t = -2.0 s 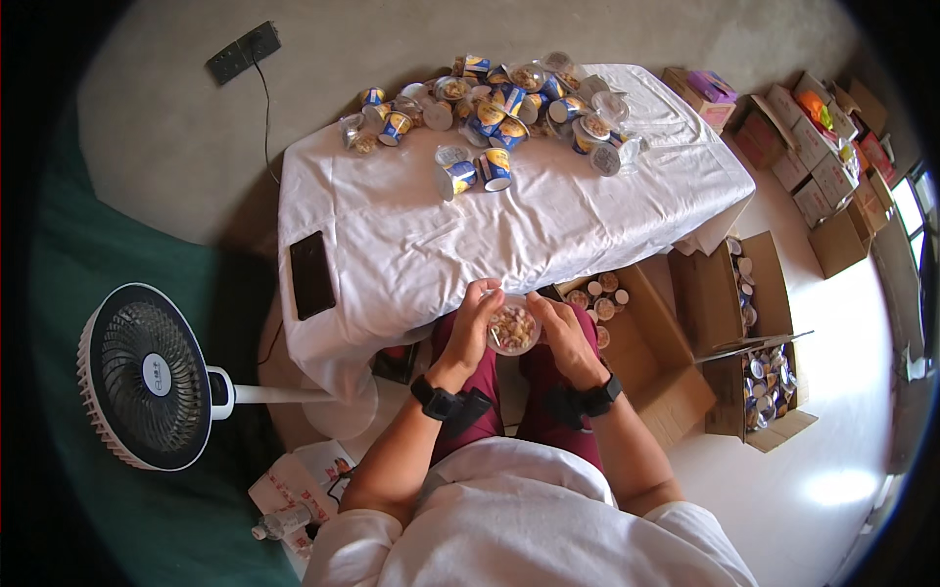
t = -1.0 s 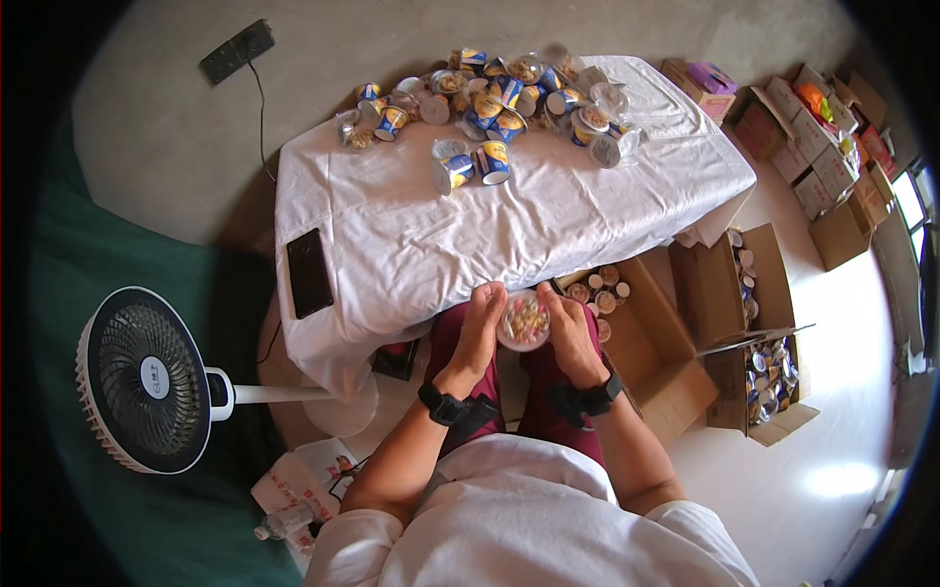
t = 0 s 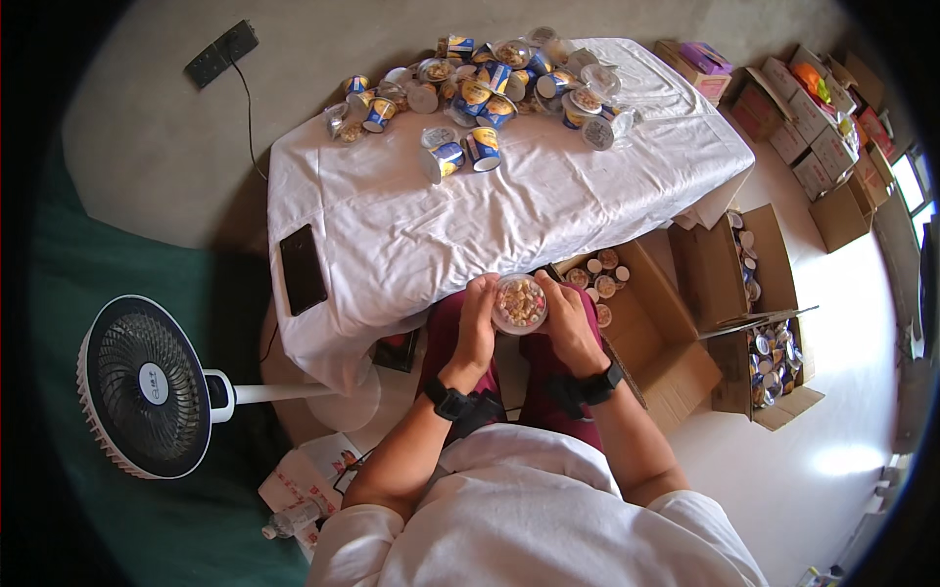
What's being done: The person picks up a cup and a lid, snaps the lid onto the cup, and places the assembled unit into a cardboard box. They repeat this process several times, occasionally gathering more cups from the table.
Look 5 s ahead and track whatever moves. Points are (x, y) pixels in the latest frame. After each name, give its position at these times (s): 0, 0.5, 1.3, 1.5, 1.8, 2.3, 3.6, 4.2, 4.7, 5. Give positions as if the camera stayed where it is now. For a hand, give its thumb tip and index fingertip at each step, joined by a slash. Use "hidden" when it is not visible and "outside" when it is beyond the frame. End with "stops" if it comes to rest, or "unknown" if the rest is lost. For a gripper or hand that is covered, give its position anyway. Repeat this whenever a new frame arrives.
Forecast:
blue and yellow cup with clear snack lid: (519, 304) (518, 300) (518, 306) (519, 298) (525, 302) (531, 303) (533, 308) (534, 310) (542, 317) (557, 316)
left hand: (485, 278)/(499, 273) (477, 272)/(519, 279) (494, 285)/(511, 287) (505, 283)/(516, 284) (500, 281)/(514, 281) (513, 283)/(523, 280) (518, 289)/(521, 281) (525, 290)/(512, 270) (515, 284)/(535, 293) (534, 282)/(554, 295)
right hand: (546, 267)/(521, 286) (539, 280)/(528, 294) (516, 327)/(522, 275) (519, 318)/(531, 271) (523, 320)/(530, 271) (528, 323)/(539, 270) (533, 329)/(544, 276) (560, 285)/(553, 284) (569, 288)/(555, 302) (588, 288)/(570, 303)

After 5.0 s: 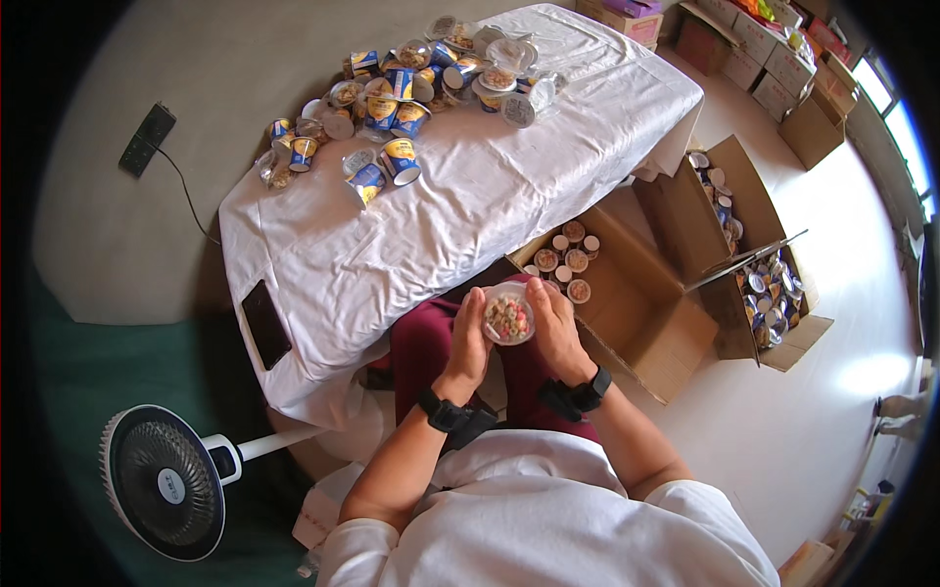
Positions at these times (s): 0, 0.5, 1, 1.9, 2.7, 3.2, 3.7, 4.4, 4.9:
blue and yellow cup with clear snack lid: (508, 316) (534, 301) (588, 290) (650, 253) (610, 266) (598, 288) (586, 286) (593, 273) (593, 273)
left hand: (474, 287)/(502, 294) (505, 279)/(525, 298) (578, 251)/(586, 278) (633, 275)/(661, 245) (610, 259)/(607, 259) (584, 280)/(583, 274) (567, 279)/(568, 274) (607, 220)/(611, 215) (414, 223)/(419, 216)
right hand: (532, 280)/(521, 298) (562, 268)/(537, 287) (626, 272)/(591, 274) (676, 247)/(644, 246) (623, 260)/(619, 256) (607, 282)/(606, 277) (590, 281)/(591, 276) (645, 258)/(633, 259) (472, 221)/(469, 217)

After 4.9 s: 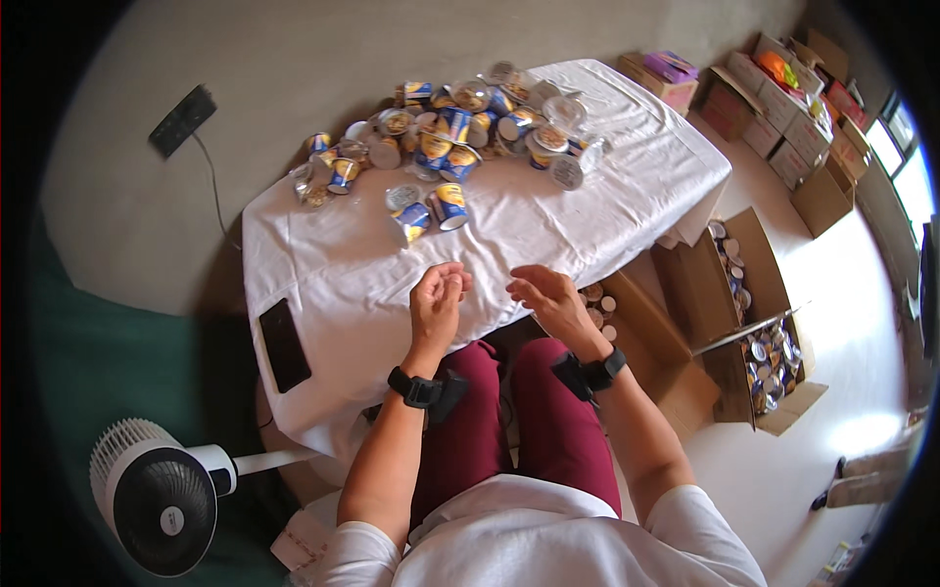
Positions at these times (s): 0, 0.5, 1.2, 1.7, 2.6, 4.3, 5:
blue and yellow cup: (448, 205) (450, 203) (418, 281) (431, 285) (435, 284) (437, 281) (447, 288)
clear snack-filled lid: (402, 197) (402, 197) (402, 197) (402, 197) (402, 197) (457, 259) (444, 269)
left hand: (459, 272)/(463, 264) (426, 290)/(425, 278) (447, 288)/(396, 260) (453, 294)/(407, 261) (453, 298)/(412, 256) (452, 290)/(418, 254) (416, 274)/(426, 262)
right hand: (519, 280)/(513, 273) (439, 211)/(466, 205) (457, 279)/(440, 255) (423, 196)/(418, 182) (452, 262)/(451, 255) (477, 255)/(464, 252) (463, 259)/(454, 256)

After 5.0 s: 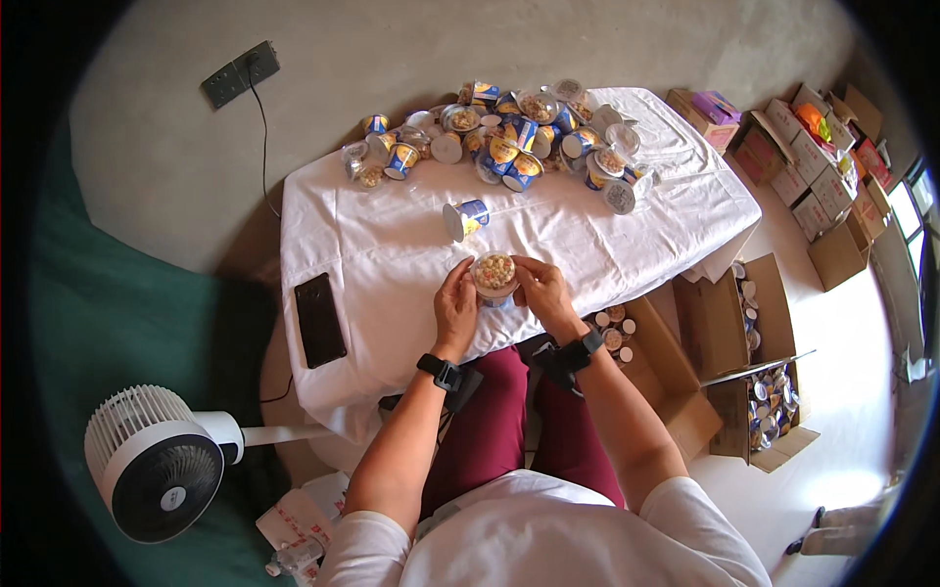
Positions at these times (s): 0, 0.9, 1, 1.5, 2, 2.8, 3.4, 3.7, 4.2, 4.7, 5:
blue and yellow cup: (495, 291) (492, 293) (504, 296) (555, 342) (581, 364) (596, 372) (603, 385) (598, 385) (599, 387) (602, 372) (602, 373)
clear snack-filled lid: (493, 271) (494, 281) (507, 286) (563, 340) (591, 363) (607, 373) (614, 386) (608, 385) (609, 387) (616, 368) (619, 368)
left hand: (467, 272)/(476, 262) (467, 270)/(491, 269) (474, 271)/(506, 275) (527, 299)/(542, 300) (572, 314)/(575, 317) (590, 330)/(585, 324) (601, 340)/(596, 338) (595, 341)/(592, 336) (603, 343)/(597, 341) (590, 335)/(601, 347) (590, 332)/(605, 347)
right hand: (516, 265)/(505, 261) (522, 283)/(508, 268) (534, 291)/(523, 274) (592, 313)/(566, 330) (612, 331)/(584, 350) (632, 344)/(603, 361) (635, 347)/(609, 364) (629, 350)/(606, 368) (624, 350)/(602, 367) (636, 349)/(604, 359) (636, 354)/(619, 347)

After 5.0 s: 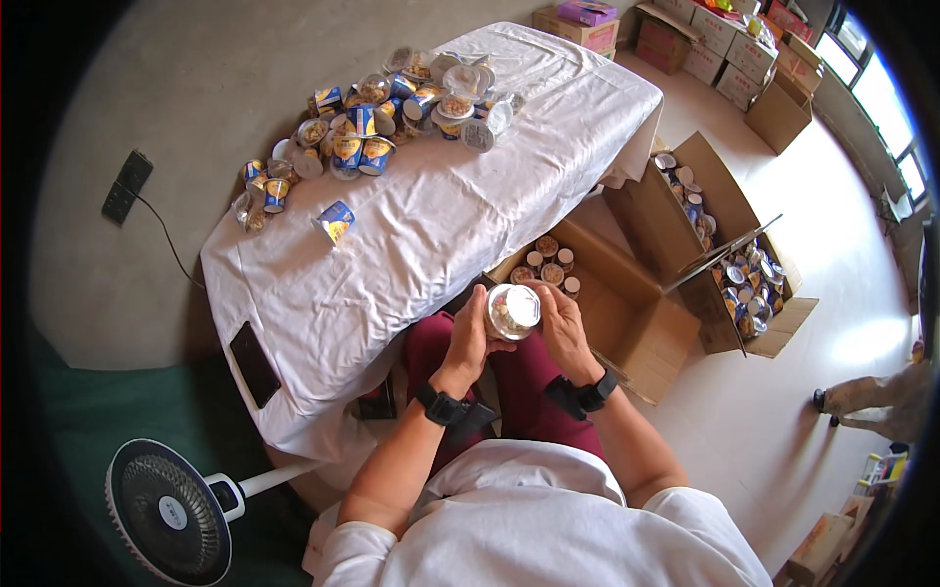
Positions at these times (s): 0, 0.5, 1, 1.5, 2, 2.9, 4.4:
blue and yellow cup: (510, 318) (505, 318) (506, 319) (512, 319) (540, 296) (575, 277) (578, 286)
clear snack-filled lid: (515, 308) (527, 308) (540, 316) (548, 326) (567, 302) (585, 303) (579, 283)
left hand: (476, 283)/(507, 290) (487, 291)/(504, 298) (504, 300)/(512, 300) (517, 307)/(517, 296) (555, 301)/(541, 269) (582, 272)/(577, 277) (524, 196)/(529, 195)
right hand: (537, 287)/(521, 285) (507, 326)/(524, 294) (517, 336)/(522, 297) (529, 337)/(535, 299) (562, 321)/(569, 281) (610, 303)/(610, 262) (582, 281)/(583, 289)

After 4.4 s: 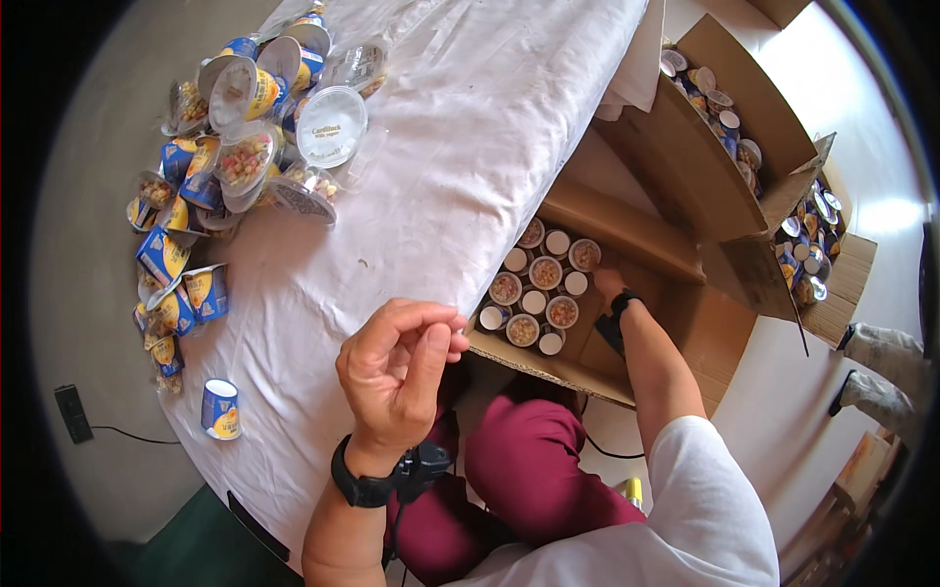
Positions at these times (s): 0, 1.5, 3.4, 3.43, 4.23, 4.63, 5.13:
blue and yellow cup: (220, 409) (220, 409) (220, 409) (220, 409) (252, 443) stops
left hand: (437, 322)/(447, 313) (292, 439)/(290, 428) (192, 422)/(181, 409) (183, 408)/(172, 396) (288, 419)/(272, 392) (326, 464)/(283, 445) (220, 434)/(218, 405)
right hand: (588, 254)/(592, 257) (214, 404)/(210, 359) (191, 374)/(177, 354) (193, 377)/(178, 359) (296, 350)/(278, 338) (380, 445)/(362, 412) (229, 350)/(211, 297)

